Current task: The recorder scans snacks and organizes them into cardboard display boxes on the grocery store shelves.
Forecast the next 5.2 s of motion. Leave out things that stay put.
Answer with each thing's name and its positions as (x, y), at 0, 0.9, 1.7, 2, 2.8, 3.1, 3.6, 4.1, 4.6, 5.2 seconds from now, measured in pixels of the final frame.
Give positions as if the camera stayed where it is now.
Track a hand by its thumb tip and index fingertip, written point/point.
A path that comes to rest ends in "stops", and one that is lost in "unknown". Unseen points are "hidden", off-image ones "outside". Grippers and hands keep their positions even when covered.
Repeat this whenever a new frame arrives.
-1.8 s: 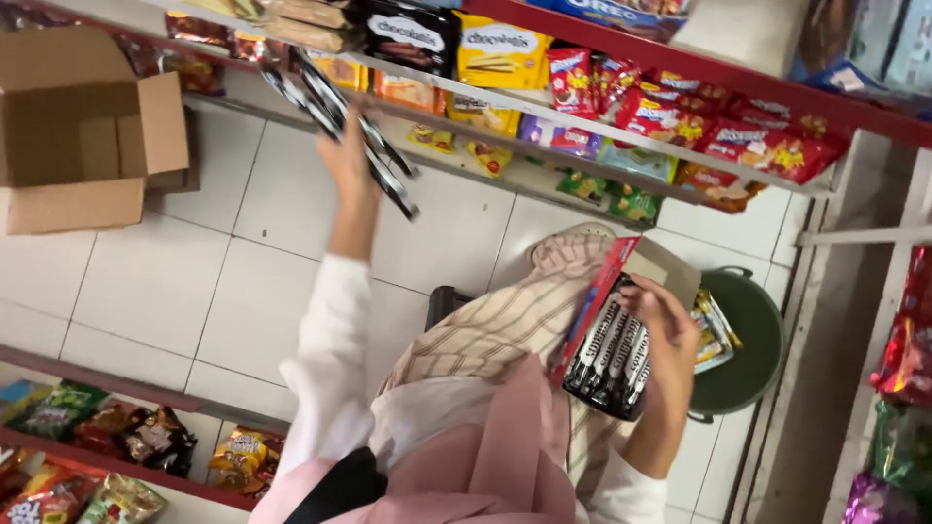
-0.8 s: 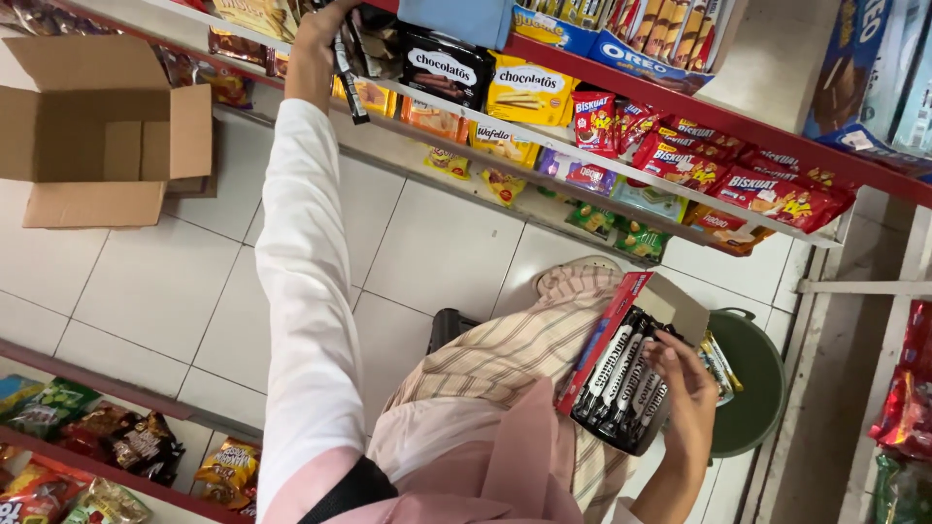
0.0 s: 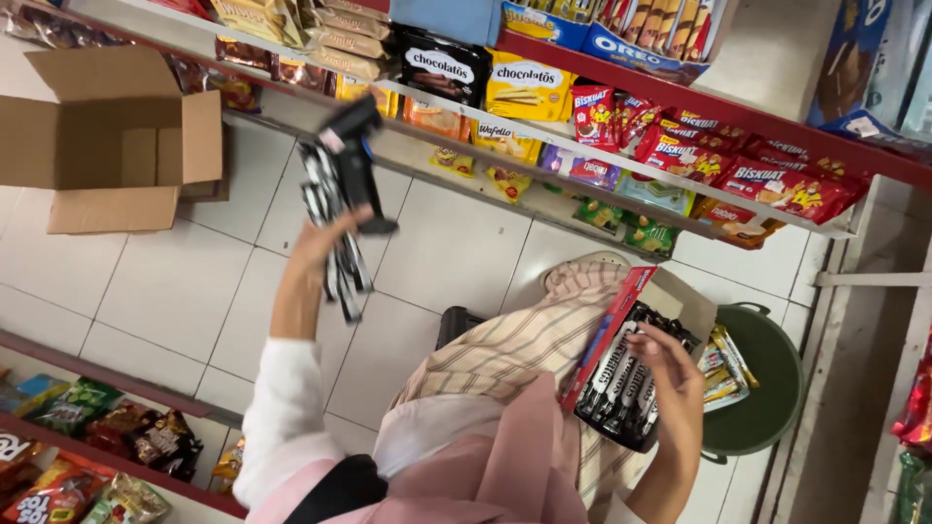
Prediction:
bunch of black-and-white wafer sticks: (333, 226) (590, 319) (578, 262) (577, 264) (579, 262) (558, 252) (565, 243) (551, 244) (583, 250) (615, 319)
red display box of black-and-white wafer sticks: (636, 361) (708, 350) stops
black barcode scanner: (354, 148) (764, 415) (676, 386) (673, 384) (674, 385) (728, 359) (751, 134) hidden hidden hidden
left hand: (365, 216)/(356, 220) (623, 321)/(614, 312) (613, 257)/(597, 244) (611, 259)/(596, 247) (611, 257)/(591, 246) (589, 247)/(572, 233) (596, 241)/(583, 232) (579, 241)/(567, 232) (615, 257)/(611, 242) (645, 349)/(644, 328)
right hand: (648, 343)/(640, 328) (720, 392)/(728, 387) (652, 391)/(647, 378) (645, 389)/(640, 378) (649, 390)/(641, 380) (692, 367)/(707, 356) (737, 146)/(763, 143) (751, 104)/(763, 103) (678, 287)/(643, 280) (642, 392)/(660, 379)

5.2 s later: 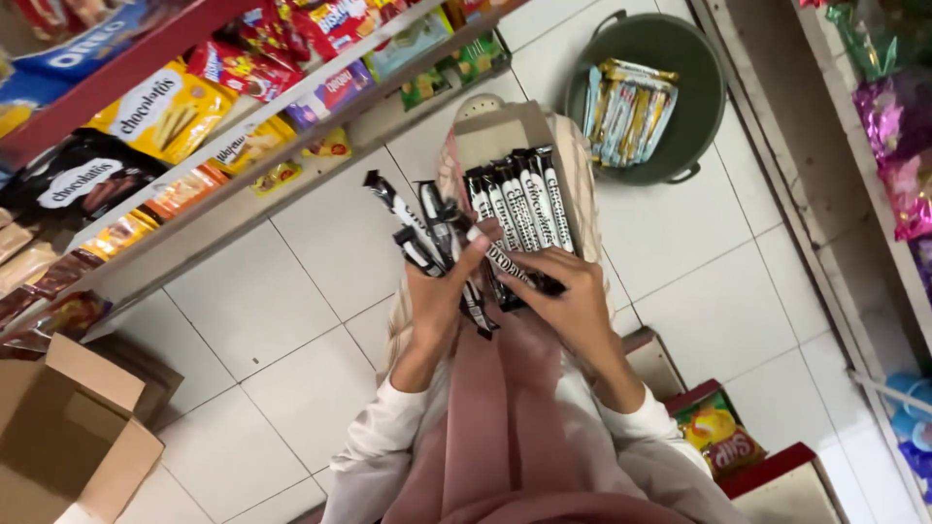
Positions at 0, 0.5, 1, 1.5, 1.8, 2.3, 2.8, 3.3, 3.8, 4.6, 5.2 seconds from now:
bunch of black-and-white wafer sticks: (437, 245) (440, 245) (458, 244) (415, 238) (419, 235) (458, 245) (468, 248) (492, 260) (429, 260) (459, 245) (496, 245)
left hand: (481, 241)/(472, 221) (447, 221)/(458, 201) (465, 219)/(471, 195) (421, 213)/(423, 190) (410, 206)/(412, 187) (455, 213)/(466, 198) (468, 214)/(476, 196) (506, 235)/(514, 220) (387, 207)/(427, 202) (434, 211)/(440, 202) (478, 221)/(484, 204)
right hand: (509, 280)/(513, 253) (531, 232)/(541, 215) (529, 240)/(523, 238) (545, 229)/(557, 215) (541, 235)/(547, 214) (549, 233)/(549, 219) (554, 227)/(556, 209) (515, 263)/(519, 239) (548, 213)/(562, 192) (554, 228)/(554, 214) (505, 271)/(511, 254)

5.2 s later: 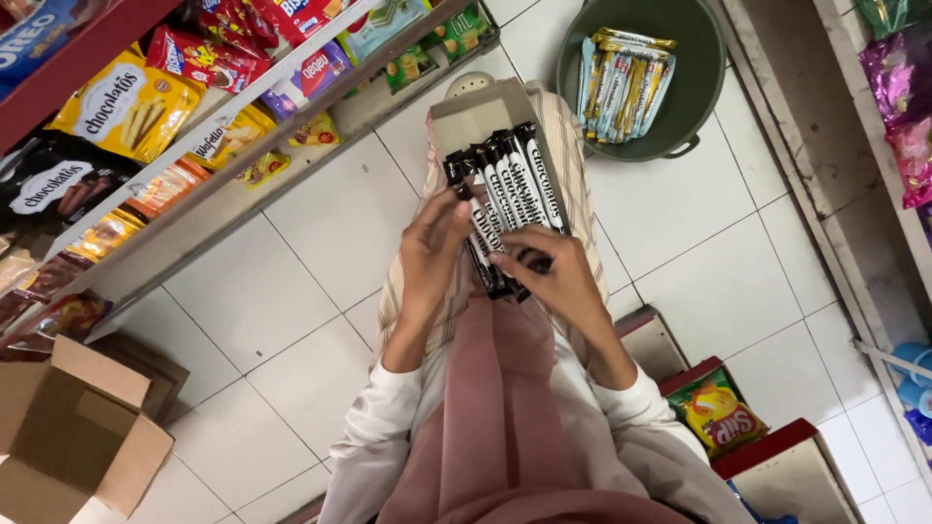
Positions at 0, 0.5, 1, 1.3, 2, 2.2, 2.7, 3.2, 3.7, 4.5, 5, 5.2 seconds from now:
red display box of black-and-white wafer sticks: (498, 189) (498, 189) (498, 189) (498, 189) (500, 191) (498, 192) (467, 195) (402, 76) outside outside outside outside
left hand: (464, 209)/(470, 191) (486, 211)/(481, 176) (494, 217)/(486, 182) (495, 216)/(487, 185) (463, 195)/(439, 172) (468, 192)/(440, 168) (425, 198)/(402, 171) (283, 94)/(239, 37) (271, 47)/outside outside outside outside
right hand: (495, 259)/(501, 241) (493, 226)/(499, 201) (498, 234)/(504, 214) (503, 236)/(508, 226) (560, 202)/(543, 197) (558, 198)/(534, 191) (501, 250)/(519, 188) (464, 150)/(470, 44) outside outside outside outside

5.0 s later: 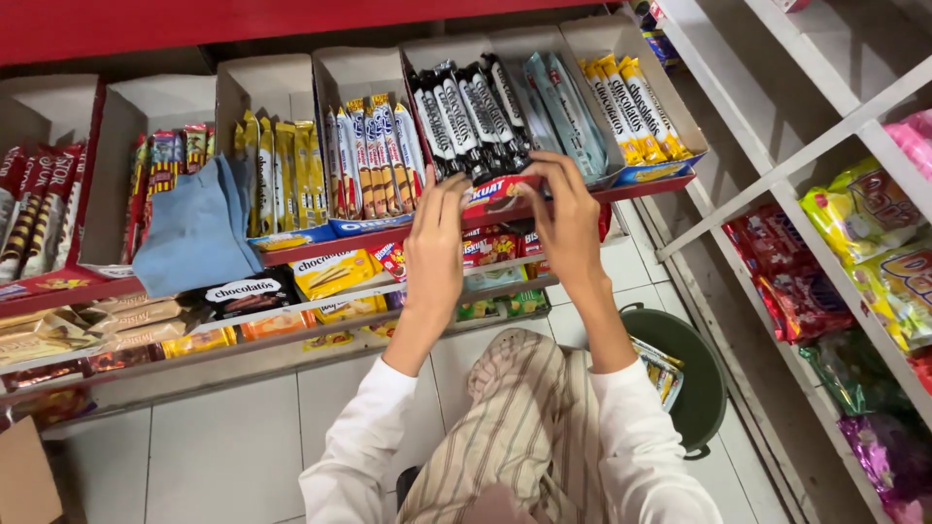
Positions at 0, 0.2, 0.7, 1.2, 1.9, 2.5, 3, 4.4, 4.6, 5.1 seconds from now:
red display box of black-and-white wafer sticks: (467, 119) (465, 115) (467, 149) (467, 149) (467, 149) hidden hidden hidden hidden hidden
blue Oreo display box of light-blue wafer sticks: (559, 108) (559, 108) (568, 120) (590, 153) (606, 376) (548, 423) (572, 442) (578, 438) stops
bunch of light-blue wafer sticks: hidden hidden hidden hidden hidden hidden hidden (592, 468) (543, 416) (467, 415)
left hand: (456, 208)/(466, 182) (445, 220)/(459, 190) (470, 253)/(490, 207) (500, 263)/(502, 230) (575, 393)/(571, 344) (517, 458)/(503, 424) (529, 426)/(537, 408) (536, 455)/(549, 429) (545, 455)/(529, 398) (489, 401)/(487, 395)
right hand: (521, 184)/(531, 172) (516, 185)/(523, 173) (610, 204)/(615, 179) (623, 242)/(635, 233) outside (594, 436)/(590, 424) (584, 414)/(577, 406) (595, 469)/(599, 446) (551, 467)/(551, 436) (580, 432)/(578, 409)

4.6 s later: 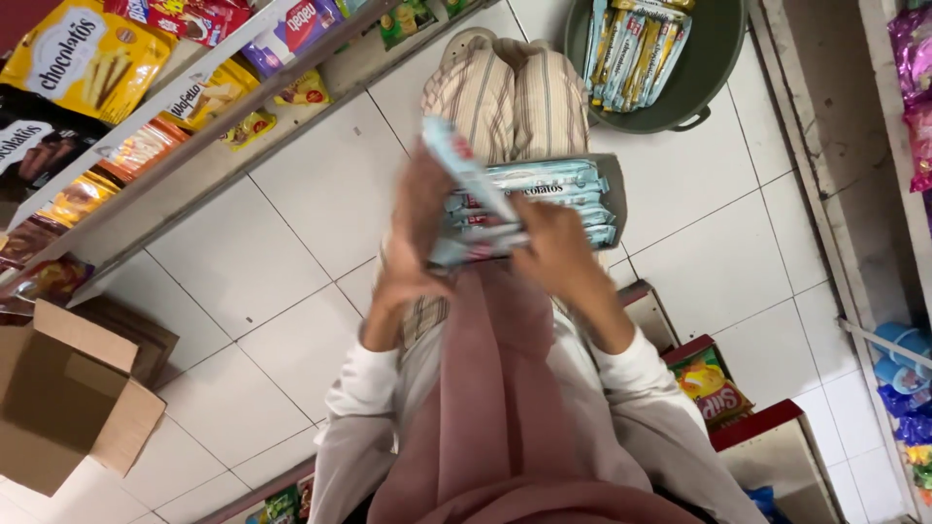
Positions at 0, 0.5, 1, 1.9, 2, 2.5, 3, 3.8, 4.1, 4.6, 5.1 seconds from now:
bunch of light-blue wafer sticks: (478, 189) (384, 221) (337, 203) (313, 203) (340, 207) (396, 220) (460, 205) (471, 228) (471, 244) stops
left hand: (475, 240)/(440, 176) (402, 196)/(405, 188) (309, 166)/(323, 158) (293, 169)/(308, 192) (328, 165)/(337, 176) (397, 178)/(397, 190) (462, 232)/(448, 197) (475, 233)/(494, 204) (476, 239)/(498, 217) (471, 249)/(501, 219) (471, 247)/(503, 222)
right hand: (513, 242)/(505, 207) (535, 191)/(525, 163) (535, 180)/(532, 162) (541, 180)/(525, 159) (521, 181)/(518, 162) (503, 220)/(512, 186) (521, 208)/(509, 190) (563, 189)/(554, 163) (548, 182)/(534, 163) (555, 190)/(540, 170) (548, 195)/(540, 186)

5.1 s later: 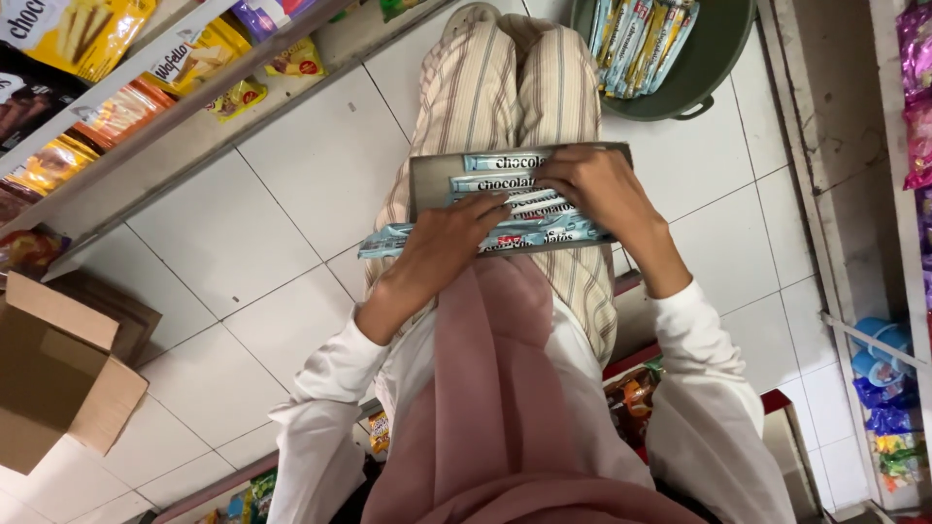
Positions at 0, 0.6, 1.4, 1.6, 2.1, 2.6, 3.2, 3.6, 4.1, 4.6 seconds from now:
bunch of light-blue wafer sticks: (469, 237) (466, 237) (466, 239) (466, 237) (465, 235) (464, 236) (463, 236) (467, 235) (466, 208) (466, 203)
left hand: (471, 237)/(504, 212) (475, 236)/(504, 212) (470, 243)/(503, 216) (476, 239)/(506, 215) (471, 242)/(506, 223) (469, 240)/(506, 222) (462, 242)/(484, 228) (470, 233)/(487, 218) (463, 197)/(482, 169) (458, 185)/(474, 169)
right hand: (551, 184)/(543, 175) (549, 190)/(541, 181) (544, 195)/(542, 180) (542, 193)/(540, 182) (544, 193)/(532, 186) (578, 192)/(558, 184) (567, 183)/(561, 166) (558, 169)/(556, 162) (559, 184)/(565, 172) (556, 182)/(564, 171)

